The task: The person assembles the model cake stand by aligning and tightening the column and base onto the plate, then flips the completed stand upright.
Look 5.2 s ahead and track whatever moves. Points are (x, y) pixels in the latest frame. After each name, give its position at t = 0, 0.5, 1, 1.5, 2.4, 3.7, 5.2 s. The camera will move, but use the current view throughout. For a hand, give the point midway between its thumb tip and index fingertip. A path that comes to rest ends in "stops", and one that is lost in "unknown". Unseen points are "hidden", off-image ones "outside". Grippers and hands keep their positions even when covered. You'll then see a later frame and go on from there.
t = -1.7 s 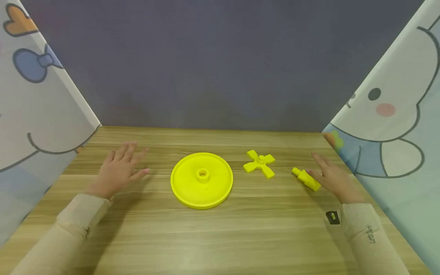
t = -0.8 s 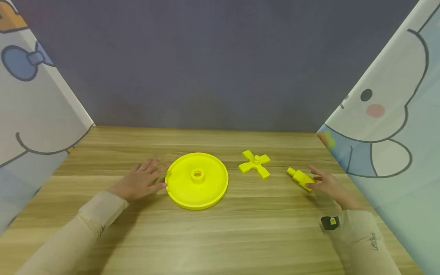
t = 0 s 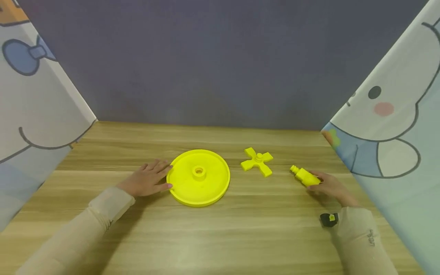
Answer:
yellow threaded column: (305, 176) (304, 175) (303, 173) (291, 168) (253, 164) (211, 165) (199, 163)
right hand: (312, 182) (312, 180) (313, 174) (301, 170) (260, 166) (216, 165) (197, 155)

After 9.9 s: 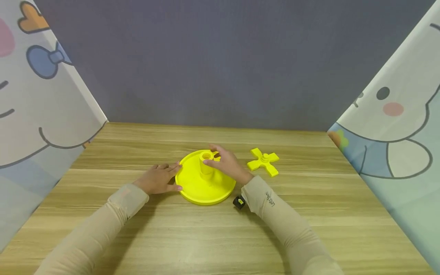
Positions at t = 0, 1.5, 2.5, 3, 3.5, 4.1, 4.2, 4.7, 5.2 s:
right hand: (204, 154) (203, 158) (203, 158) (201, 159) (202, 163) (204, 158) (204, 160) stops

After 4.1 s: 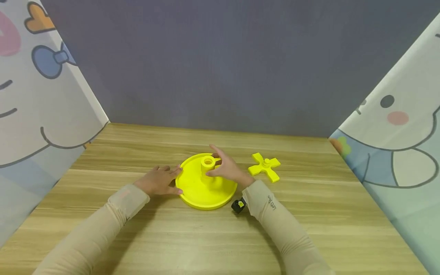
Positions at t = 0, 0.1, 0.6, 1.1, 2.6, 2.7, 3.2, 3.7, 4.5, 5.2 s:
right hand: (206, 161) (206, 163) (206, 167) (205, 165) (203, 164) (203, 164) (210, 163) (238, 161) (269, 165) (273, 174)

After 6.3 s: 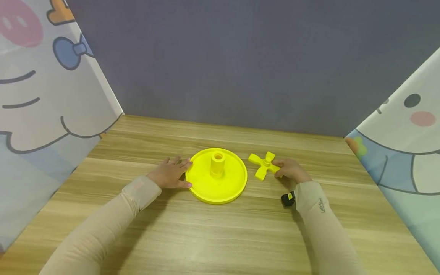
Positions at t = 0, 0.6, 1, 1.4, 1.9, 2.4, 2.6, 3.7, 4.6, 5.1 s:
yellow cross-shaped base: (266, 164) (264, 165) (263, 163) (263, 165) (265, 165) (268, 154) (267, 147) (238, 143) (221, 146) (220, 147)
right hand: (275, 171) (273, 173) (270, 167) (274, 169) (277, 169) (278, 161) (276, 155) (248, 149) (235, 155) (232, 153)

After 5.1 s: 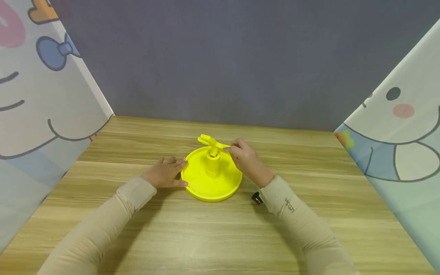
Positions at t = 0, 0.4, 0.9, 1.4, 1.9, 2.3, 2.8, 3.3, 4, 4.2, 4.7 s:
right hand: (226, 151) (227, 155) (229, 153) (229, 154) (229, 159) (228, 162) (227, 159) (222, 146) (216, 149) (217, 150) (217, 153)

